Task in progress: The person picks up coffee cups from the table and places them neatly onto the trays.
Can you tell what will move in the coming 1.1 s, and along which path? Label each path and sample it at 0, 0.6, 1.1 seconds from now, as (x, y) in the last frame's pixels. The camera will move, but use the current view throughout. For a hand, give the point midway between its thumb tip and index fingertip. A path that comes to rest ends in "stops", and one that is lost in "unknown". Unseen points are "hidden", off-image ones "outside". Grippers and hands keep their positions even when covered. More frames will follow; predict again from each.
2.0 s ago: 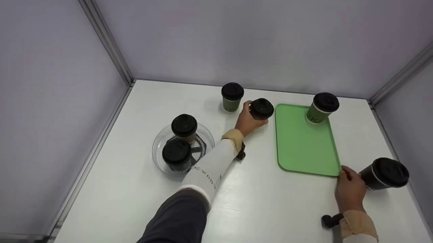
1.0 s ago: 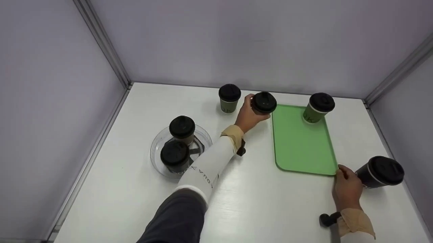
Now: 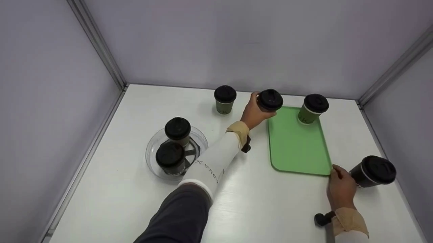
small brown paper cup with black lid: (268, 103) (277, 101) (286, 101)
left hand: (269, 102) (277, 100) (286, 100)

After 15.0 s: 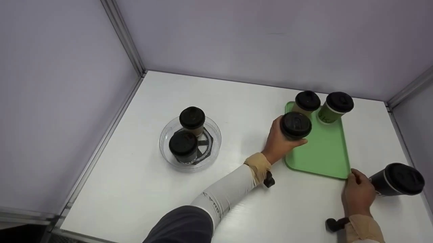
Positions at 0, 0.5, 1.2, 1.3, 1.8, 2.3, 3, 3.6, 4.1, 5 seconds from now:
green paper cup with black lid: (293, 130) (298, 134) (304, 139) (305, 140) (304, 143) (304, 144) stops
left hand: (297, 127) (302, 131) (307, 136) (307, 137) (306, 140) (306, 141) (307, 143) (303, 144) (290, 148) (284, 160)

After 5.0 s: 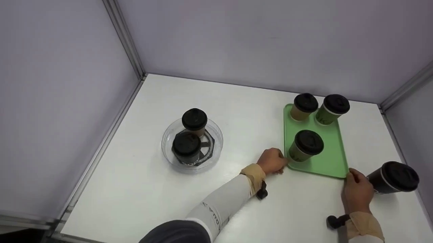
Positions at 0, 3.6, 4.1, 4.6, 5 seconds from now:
large black paper cup with white lettering: (392, 178) hidden hidden (389, 163) (379, 159)

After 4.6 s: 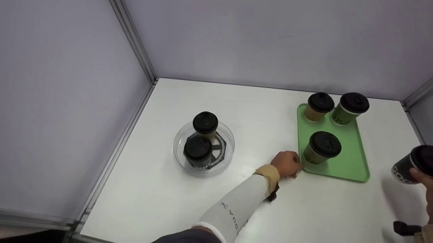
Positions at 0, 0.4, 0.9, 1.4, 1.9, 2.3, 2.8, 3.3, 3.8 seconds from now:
large black paper cup with white lettering: (415, 166) (404, 161) (395, 158) (383, 156) (374, 155) (367, 155) (361, 154) (358, 154) (356, 154)
right hand: (422, 160) (408, 158) (395, 157) (385, 155) (377, 153) (370, 153) (364, 153) (360, 152) (358, 153)

